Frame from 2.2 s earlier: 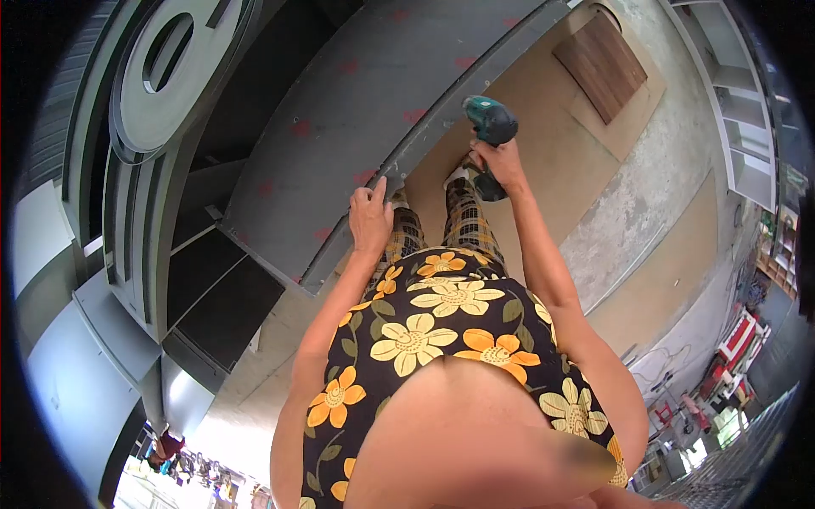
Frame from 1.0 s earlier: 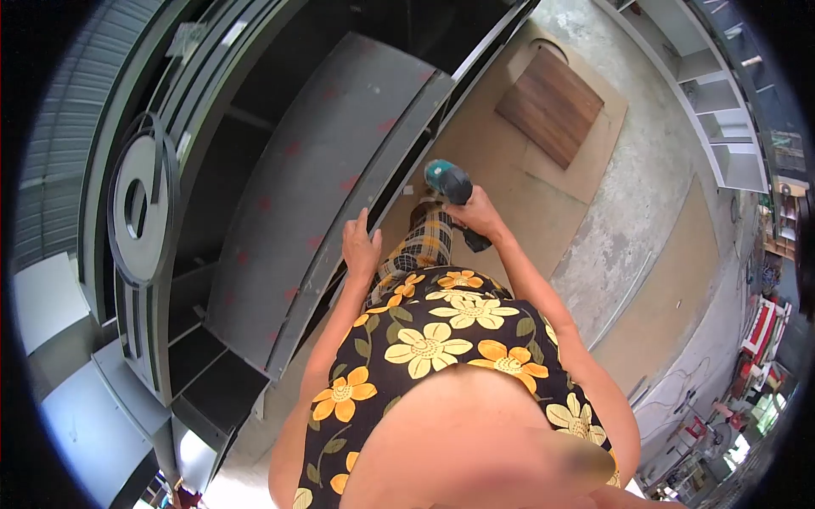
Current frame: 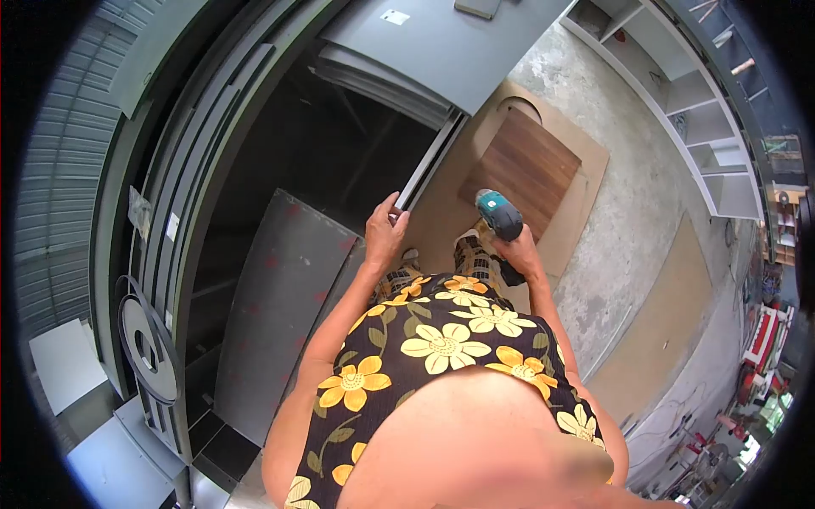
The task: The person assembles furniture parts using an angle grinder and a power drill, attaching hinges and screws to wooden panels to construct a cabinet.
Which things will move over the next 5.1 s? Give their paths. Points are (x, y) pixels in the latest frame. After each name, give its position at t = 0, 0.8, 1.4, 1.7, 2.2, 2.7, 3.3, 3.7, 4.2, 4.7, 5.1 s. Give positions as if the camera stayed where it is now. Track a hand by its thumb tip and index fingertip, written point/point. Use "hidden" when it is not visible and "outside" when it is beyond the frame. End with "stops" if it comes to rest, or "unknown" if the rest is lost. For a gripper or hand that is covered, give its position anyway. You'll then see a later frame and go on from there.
teal and black cordless drill: (502, 220) (620, 176) (639, 104) (653, 88) (655, 64) (633, 42) (610, 5) outside outside outside outside
left hand: (406, 214)/(396, 192) (441, 116)/(408, 104) (549, 26)/(537, 7) (571, 20)/(562, 6) (568, 4)/outside outside outside outside outside outside outside
right hand: (492, 241)/(496, 230) (608, 183)/(611, 186) (633, 108)/(635, 111) (647, 88)/(644, 88) (651, 68)/(648, 65) (632, 48)/(632, 49) (614, 11)/(610, 8) outside outside outside outside

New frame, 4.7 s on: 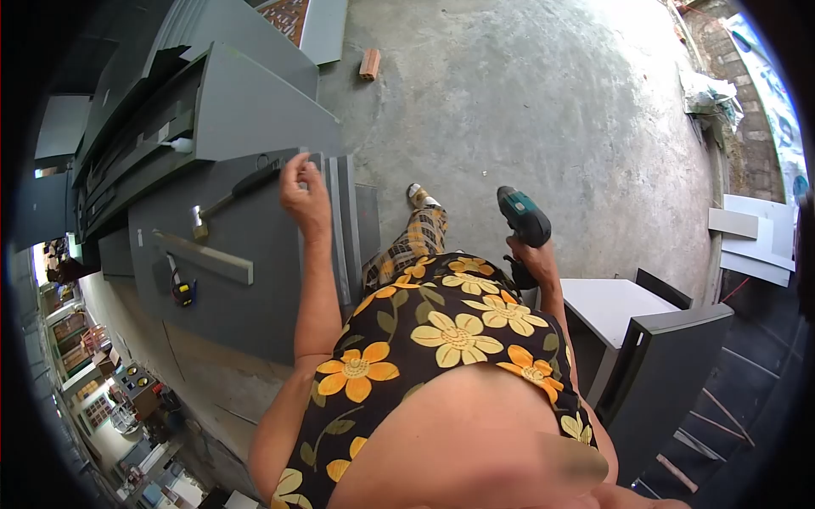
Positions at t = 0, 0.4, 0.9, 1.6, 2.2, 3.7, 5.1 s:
teal and black cordless drill: (523, 221) (458, 140) (359, 84) (261, 65) (259, 68) (250, 76) (288, 105)
left hand: (309, 165)/(306, 155) (213, 139)/(210, 135) (210, 145)/(206, 140) (193, 163)/(196, 177) (193, 157)/(196, 167) (190, 164)/(194, 173) (191, 171)/(195, 179)
right hand: (511, 241)/(513, 233) (448, 161)/(450, 154) (354, 102)/(359, 96) (253, 80)/(248, 77) (242, 72)/(242, 71) (241, 94)/(238, 97) (289, 115)/(283, 107)

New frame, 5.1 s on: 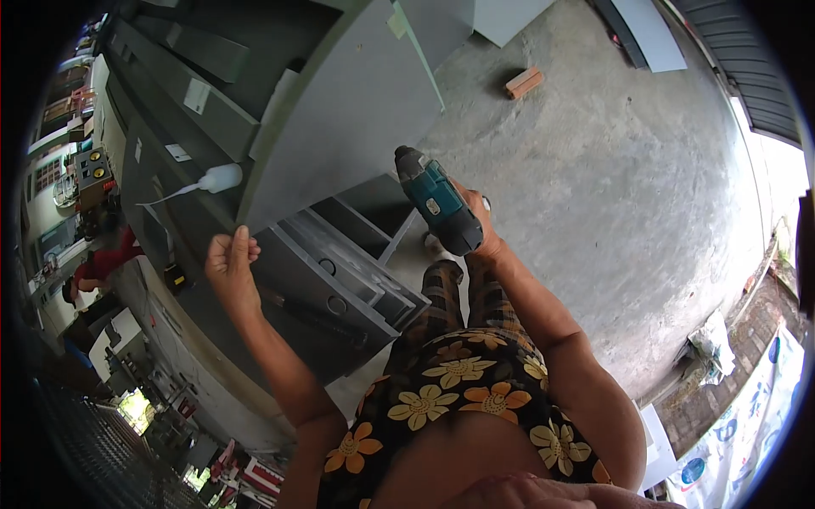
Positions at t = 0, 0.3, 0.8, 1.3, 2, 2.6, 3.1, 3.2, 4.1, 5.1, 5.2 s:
teal and black cordless drill: (438, 201) (448, 179) (395, 7) outside outside outside outside hidden outside outside outside
left hand: (239, 226)/(244, 245) (243, 224)/(246, 241) (247, 222)/(250, 244) (246, 223)/(246, 245) (246, 232)/(243, 247) (246, 233)/(247, 252) outside unknown
right hand: (431, 224)/(429, 192) (433, 206)/(431, 175) (368, 63)/(360, 40) (332, 47)/(332, 40) (535, 4)/outside outside outside outside outside outside outside

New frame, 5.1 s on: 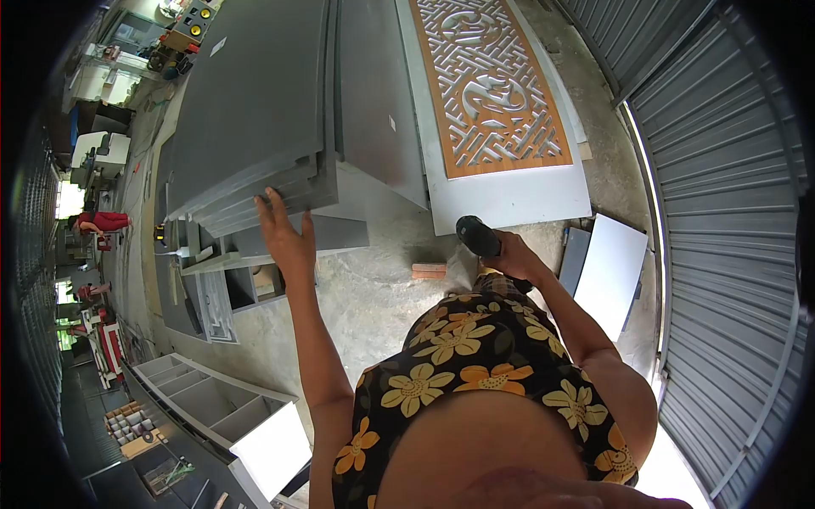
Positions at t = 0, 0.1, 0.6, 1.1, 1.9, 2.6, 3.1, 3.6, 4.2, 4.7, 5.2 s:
teal and black cordless drill: (480, 239) (478, 250) (466, 280) (476, 237) (497, 153) (445, 114) (395, 80) (391, 86) (399, 151) (409, 187) (435, 208)
left hand: (304, 212)/(269, 187) (305, 213)/(270, 187) (308, 216)/(269, 189) (310, 214)/(269, 190) (337, 206)/(275, 194) (335, 196)/(278, 196) (334, 198)/(279, 198) (334, 202)/(277, 195) (335, 198)/(280, 200) stops
right hand: (484, 264)/(484, 246) (483, 274)/(483, 254) (474, 305)/(474, 282) (485, 261)/(483, 239) (497, 171)/(501, 164) (442, 132)/(440, 126) (387, 96)/(376, 96) (383, 105)/(375, 106) (400, 177)/(392, 174) (421, 204)/(407, 192) (451, 219)/(438, 207)

